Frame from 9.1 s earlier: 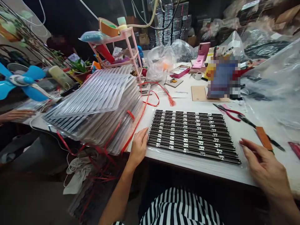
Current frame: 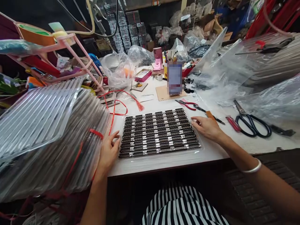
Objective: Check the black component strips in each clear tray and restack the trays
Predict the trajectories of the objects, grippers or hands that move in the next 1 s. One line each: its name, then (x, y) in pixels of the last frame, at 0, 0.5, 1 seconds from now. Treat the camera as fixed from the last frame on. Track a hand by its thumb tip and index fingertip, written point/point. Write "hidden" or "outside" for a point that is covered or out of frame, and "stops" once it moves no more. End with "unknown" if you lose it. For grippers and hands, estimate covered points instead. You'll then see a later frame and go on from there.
left hand: (121, 138)/(119, 131) (124, 128)/(124, 124) (122, 128)/(121, 123)
right hand: (192, 121)/(190, 119) (189, 118)/(193, 123) (187, 117)/(192, 120)

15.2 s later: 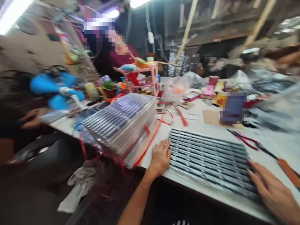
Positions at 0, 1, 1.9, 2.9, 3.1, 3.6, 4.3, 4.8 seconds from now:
clear ribbed plastic tray: (209, 159) (146, 89) (118, 117) (121, 115) stops
clear ribbed plastic tray: hidden (214, 158) (214, 158) (206, 155) (207, 154) (206, 157) (209, 159) (210, 161)
set of black component strips: (209, 161) (213, 157) (208, 154) (206, 154) (207, 154) (205, 155) (206, 158) (209, 160)
left hand: (171, 152)/(171, 142) (140, 127)/(147, 127) (146, 131)/(151, 125) (167, 149)/(164, 139) (166, 149)/(164, 139) (168, 152)/(166, 141) (169, 136)/(165, 131) (177, 142)/(170, 131)

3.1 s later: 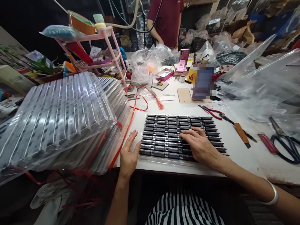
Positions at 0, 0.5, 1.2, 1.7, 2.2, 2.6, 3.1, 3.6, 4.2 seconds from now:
clear ribbed plastic tray: (181, 138) (180, 141) (183, 141) (185, 141) (184, 140) (185, 140) (185, 140) (184, 141) (185, 143)
left hand: (140, 142)/(137, 132) (143, 146)/(139, 134) (141, 128)/(138, 122) (152, 131)/(144, 119) (141, 131)/(139, 127) (150, 153)/(144, 135) (155, 161)/(148, 138) (153, 166)/(142, 142) (152, 163)/(139, 141)
right hand: (193, 142)/(179, 138) (218, 143)/(208, 132) (227, 137)/(221, 131) (227, 140)/(220, 133) (228, 139)/(221, 132) (229, 138)/(223, 130) (232, 143)/(225, 133) (231, 144)/(226, 133) (227, 146)/(223, 136)

